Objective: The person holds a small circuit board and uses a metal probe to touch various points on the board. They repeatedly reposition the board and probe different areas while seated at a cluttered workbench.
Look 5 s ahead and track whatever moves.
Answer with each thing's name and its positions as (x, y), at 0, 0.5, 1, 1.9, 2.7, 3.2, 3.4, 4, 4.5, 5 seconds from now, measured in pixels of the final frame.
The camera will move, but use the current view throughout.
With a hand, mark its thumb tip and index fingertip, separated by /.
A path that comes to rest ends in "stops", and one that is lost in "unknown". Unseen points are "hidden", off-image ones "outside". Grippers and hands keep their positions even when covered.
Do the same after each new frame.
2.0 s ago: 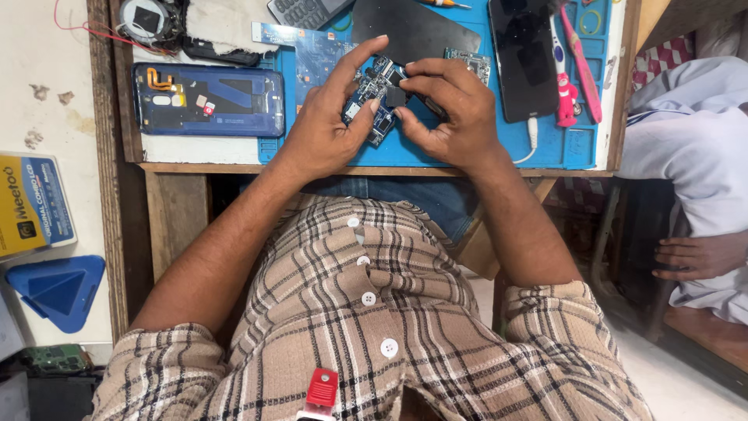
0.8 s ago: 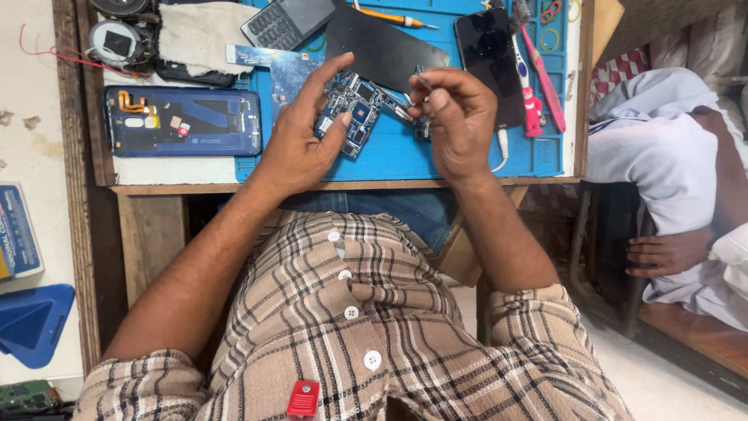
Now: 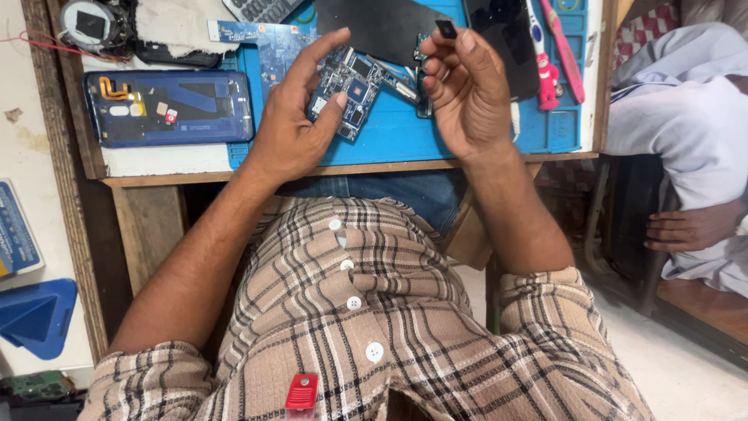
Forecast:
small black square chip cover: (446, 29) (425, 53) (422, 59) (500, 16) (483, 21) (484, 17) (485, 15) (505, 17) (502, 11) (452, 40)
left hand: (341, 101)/(340, 35) (339, 104)/(325, 33) (336, 103)/(320, 34) (337, 102)/(325, 33) (339, 99)/(333, 35) (339, 102)/(331, 34) (340, 102)/(332, 35) (340, 109)/(342, 34) (342, 104)/(336, 36) (341, 103)/(333, 36)
right hand: (470, 38)/(442, 36) (424, 70)/(444, 45) (417, 75)/(440, 53) (522, 29)/(482, 33) (508, 26)/(472, 33) (507, 25)/(470, 30) (508, 25)/(474, 30) (522, 26)/(488, 24) (524, 20)/(490, 28) (452, 52)/(463, 34)

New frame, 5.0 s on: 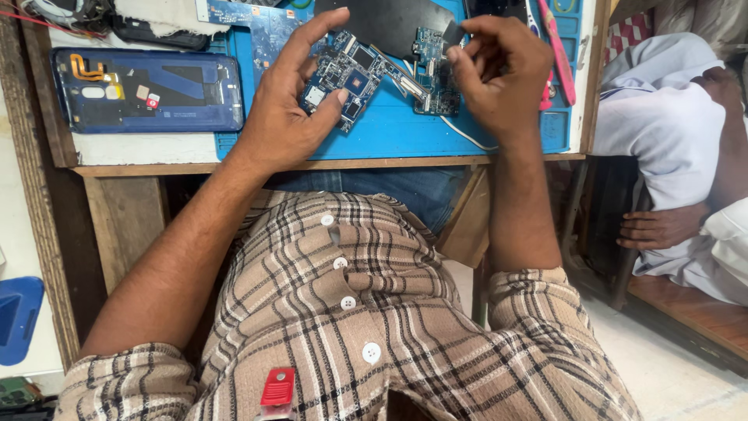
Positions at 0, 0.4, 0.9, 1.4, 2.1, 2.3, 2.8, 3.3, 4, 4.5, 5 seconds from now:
blue L-shaped circuit board: (346, 81) (337, 67) (322, 42) (324, 34) (326, 44) (327, 43) (332, 36) (351, 56) (346, 64) (346, 67) (348, 70)
small black square chip cover: (453, 34) (438, 53) (439, 44) (439, 35) hidden hidden hidden hidden hidden hidden hidden
left hand: (339, 93)/(336, 23) (333, 86)/(310, 6) (327, 80)/outside (336, 76)/outside (334, 78)/outside (329, 75)/outside (327, 74)/outside (345, 74)/outside (343, 75)/(326, 14) (349, 72)/(337, 42) (350, 73)/(339, 71)
right hand: (453, 46)/(464, 28) (436, 67)/(445, 43) (432, 76)/(431, 58) (403, 99)/(405, 89) (403, 98)/(409, 88) (401, 93)/(409, 82) (415, 80)/(422, 74) (387, 63)/(385, 50) stops

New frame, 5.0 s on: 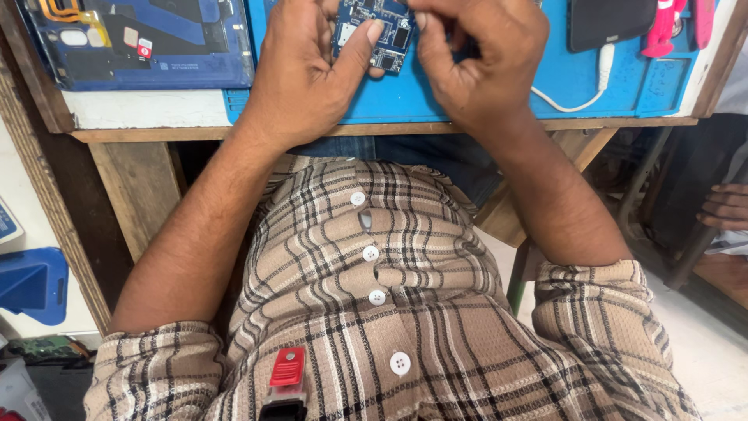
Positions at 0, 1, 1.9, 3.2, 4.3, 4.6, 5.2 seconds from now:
blue L-shaped circuit board: (376, 21) (380, 11) (373, 9) outside outside outside outside
left hand: (378, 26)/(364, 22) (375, 28)/outside (372, 40)/outside (383, 48)/outside (371, 31)/outside (376, 27)/outside (378, 31)/outside
right hand: (424, 4)/outside (413, 41)/(401, 17) (428, 13)/outside (442, 0)/outside outside outside outside

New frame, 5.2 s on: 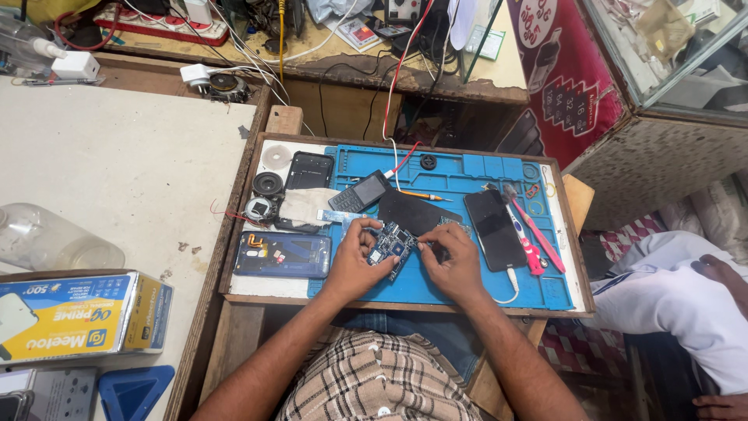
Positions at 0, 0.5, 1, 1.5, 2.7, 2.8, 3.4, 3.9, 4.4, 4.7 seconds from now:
blue L-shaped circuit board: (392, 247) (392, 249) (393, 253) (395, 266) (397, 264) (396, 264) (399, 269) stops
left hand: (396, 260)/(381, 228) (395, 262)/(390, 220) (398, 269)/(396, 221) (399, 302)/(400, 231) (399, 297)/(400, 236) (399, 297)/(399, 236) (400, 303)/(400, 245) stops
right hand: (421, 247)/(421, 239) (422, 246)/(422, 239) (422, 248)/(421, 241) (422, 249)/(422, 243) (422, 253)/(422, 246) (424, 255)/(422, 246) (428, 268)/(426, 261) (418, 274)/(417, 268) stops

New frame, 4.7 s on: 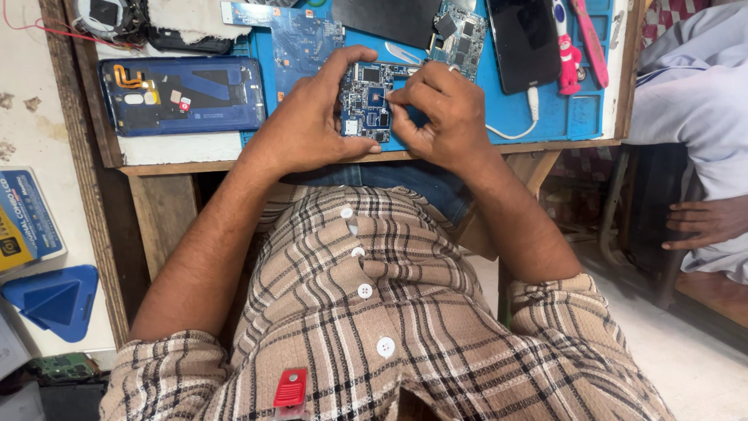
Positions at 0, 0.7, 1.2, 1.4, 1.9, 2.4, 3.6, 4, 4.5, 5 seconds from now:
right hand: (396, 108)/(395, 101) (393, 110)/(395, 104) (394, 113)/(396, 109) (395, 108)/(400, 107) (396, 112)/(398, 109) (397, 113)/(400, 109) (441, 92)/(447, 85) (444, 90)/(449, 87) (432, 90)/(438, 81) (429, 90)/(435, 78)

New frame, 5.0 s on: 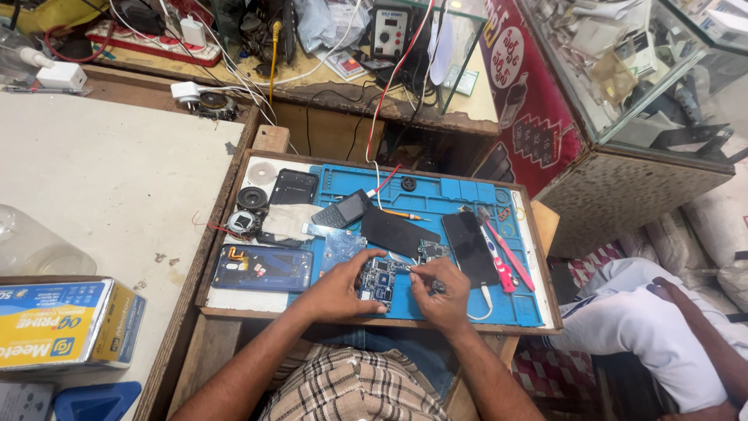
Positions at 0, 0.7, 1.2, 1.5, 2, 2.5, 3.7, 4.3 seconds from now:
blue L-shaped circuit board: (378, 281) (384, 267) (384, 275) stops
right hand: (413, 274)/(416, 267) (418, 267)/(420, 263) (407, 276)/(410, 271) (401, 278)/(402, 261) (401, 282)/(401, 275) (399, 288)/(399, 282) stops

